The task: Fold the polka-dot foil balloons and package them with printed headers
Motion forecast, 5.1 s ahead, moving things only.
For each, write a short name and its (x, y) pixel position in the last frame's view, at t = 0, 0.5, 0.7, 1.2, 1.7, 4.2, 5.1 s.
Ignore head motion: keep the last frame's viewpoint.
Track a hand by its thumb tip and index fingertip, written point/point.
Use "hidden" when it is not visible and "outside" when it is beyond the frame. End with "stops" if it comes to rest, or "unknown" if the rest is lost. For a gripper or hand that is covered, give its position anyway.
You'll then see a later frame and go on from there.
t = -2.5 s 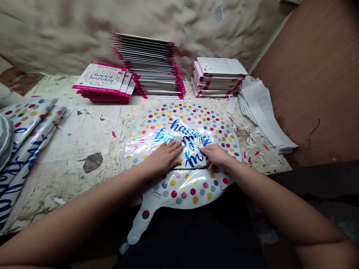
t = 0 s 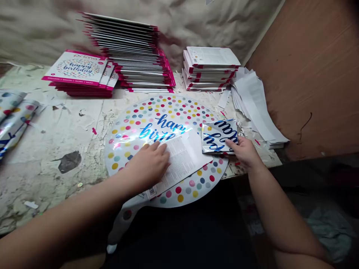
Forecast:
polka-dot foil birthday balloon: (219, 137) (213, 141) (215, 144) (212, 139) (209, 140) hidden hidden
white and pink printed envelope: (178, 161) (176, 169) (178, 170) (176, 170) (172, 169) (172, 141) (174, 178)
left hand: (172, 163)/(172, 159) (196, 153)/(197, 150) (198, 158)/(195, 155) (199, 159)/(197, 157) (196, 160)/(207, 157) unknown
right hand: (225, 140)/(225, 139) (221, 144)/(219, 143) (222, 148)/(220, 147) (220, 141)/(218, 141) (215, 140)/(215, 138) (191, 131)/(191, 117) (172, 153)/(168, 157)

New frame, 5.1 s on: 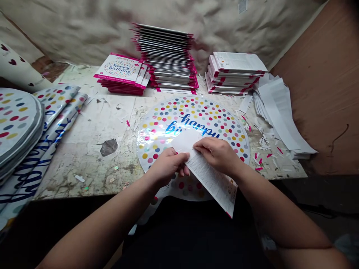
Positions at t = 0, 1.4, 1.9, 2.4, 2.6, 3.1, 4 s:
white and pink printed envelope: (206, 169) (188, 143) (189, 148) (189, 143) (189, 144) (193, 142) (200, 137)
left hand: (192, 156)/(191, 168) (183, 183)/(187, 171) (186, 187)/(188, 169) (178, 166)/(185, 163) (161, 171)/(168, 167) (183, 158)/(183, 162) (184, 155)/(186, 148)
right hand: (199, 148)/(194, 151) (242, 169)/(243, 171) (202, 184)/(197, 171) (203, 163)/(199, 159) (207, 170)/(193, 160) (205, 173)/(195, 166) (231, 169)/(238, 167)

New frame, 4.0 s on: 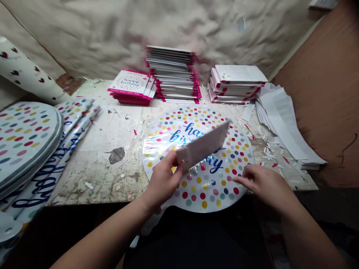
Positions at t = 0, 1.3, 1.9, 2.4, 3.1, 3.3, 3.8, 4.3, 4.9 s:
white and pink printed envelope: (204, 146) (129, 82) stops
polka-dot foil birthday balloon: (197, 151) (198, 147) (199, 148) (199, 145) (195, 145) (194, 144) (198, 131) (196, 131) (194, 135)
left hand: (188, 164)/(190, 156) (199, 193)/(200, 185) (200, 183)/(192, 185) (166, 183)/(176, 177) (161, 181)/(172, 164) (160, 171)/(170, 167) (156, 132)/(153, 137) (179, 163)/(178, 147) (179, 162)/(179, 147)
right hand: (234, 178)/(242, 177) (228, 195)/(213, 184) (217, 201)/(211, 184) (205, 173)/(209, 182) (251, 170)/(235, 157) (245, 167)/(237, 165) (238, 135)/(241, 139) (235, 131)/(241, 134) (215, 153)/(224, 140)

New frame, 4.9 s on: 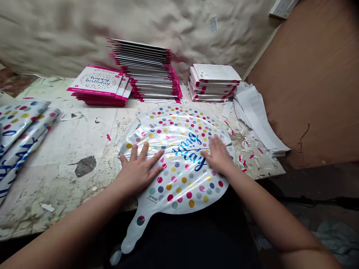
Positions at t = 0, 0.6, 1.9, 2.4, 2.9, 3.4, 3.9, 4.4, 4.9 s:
polka-dot foil birthday balloon: (177, 136) (176, 137) (151, 129) (147, 133) (155, 112) (166, 163) (173, 166) (172, 157) (170, 154)
left hand: (162, 166)/(161, 150) (120, 158)/(112, 163) (184, 177)/(184, 159) (117, 159)/(118, 163) (144, 176)/(135, 150) (117, 141)/(120, 130) (180, 153)/(183, 137) (195, 163)/(200, 150) (166, 163)/(175, 148)
right hand: (198, 153)/(206, 139) (210, 153)/(218, 141) (146, 148)/(139, 140) (134, 161)/(136, 145) (171, 118)/(165, 116) (188, 181)/(178, 181) (197, 186)/(186, 183) (203, 174)/(199, 181) (199, 151)/(200, 157)

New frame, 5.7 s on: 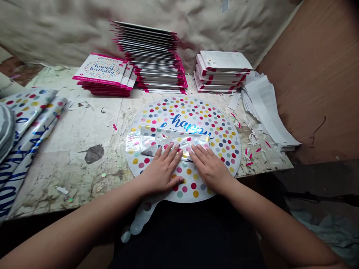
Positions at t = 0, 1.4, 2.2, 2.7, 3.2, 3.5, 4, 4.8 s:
polka-dot foil birthday balloon: (175, 145) (180, 146) (179, 143) (165, 137) (193, 171) (213, 141) (230, 132) (221, 140)
white and pink printed envelope: (225, 60) (225, 60) (225, 60) (224, 59) (191, 137) (189, 142) (187, 153) (187, 154)
left hand: (184, 179)/(183, 153) (169, 151)/(164, 142) (170, 137)/(168, 138) (159, 133)/(163, 131) (164, 173)/(180, 169) (195, 137)/(197, 128) (211, 143)/(211, 141) (214, 147)/(212, 144)
right hand: (198, 163)/(193, 148) (189, 141)/(194, 148) (179, 145)/(184, 130) (209, 72)/(209, 61) (187, 159)/(179, 157) (225, 139)/(224, 141) (236, 133)/(237, 136) (228, 135)/(224, 131)

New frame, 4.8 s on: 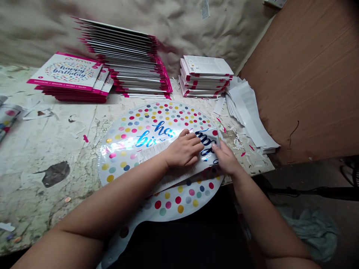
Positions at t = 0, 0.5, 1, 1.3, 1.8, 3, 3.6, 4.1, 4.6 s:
polka-dot foil birthday balloon: (206, 148) (207, 148) (184, 123) (178, 129) hidden hidden hidden hidden hidden
white and pink printed envelope: (171, 166) (172, 163) (180, 137) (179, 126) (168, 160) (180, 199) (172, 181) (177, 170) (171, 161)
left hand: (199, 157)/(197, 153) (199, 154)/(196, 150) (162, 142)/(144, 105) (163, 151)/(129, 102) (161, 156)/(161, 128) (161, 171)/(160, 187) (152, 166)/(153, 178) (156, 175)/(166, 160) (161, 200)/(167, 192)
right hand: (213, 144)/(210, 139) (209, 146)/(208, 142) (202, 139)/(200, 128) (192, 143)/(196, 128) (189, 146)/(188, 130) (170, 163)/(167, 166) (187, 155)/(184, 157) (189, 177)/(186, 168) (178, 200)/(173, 193)

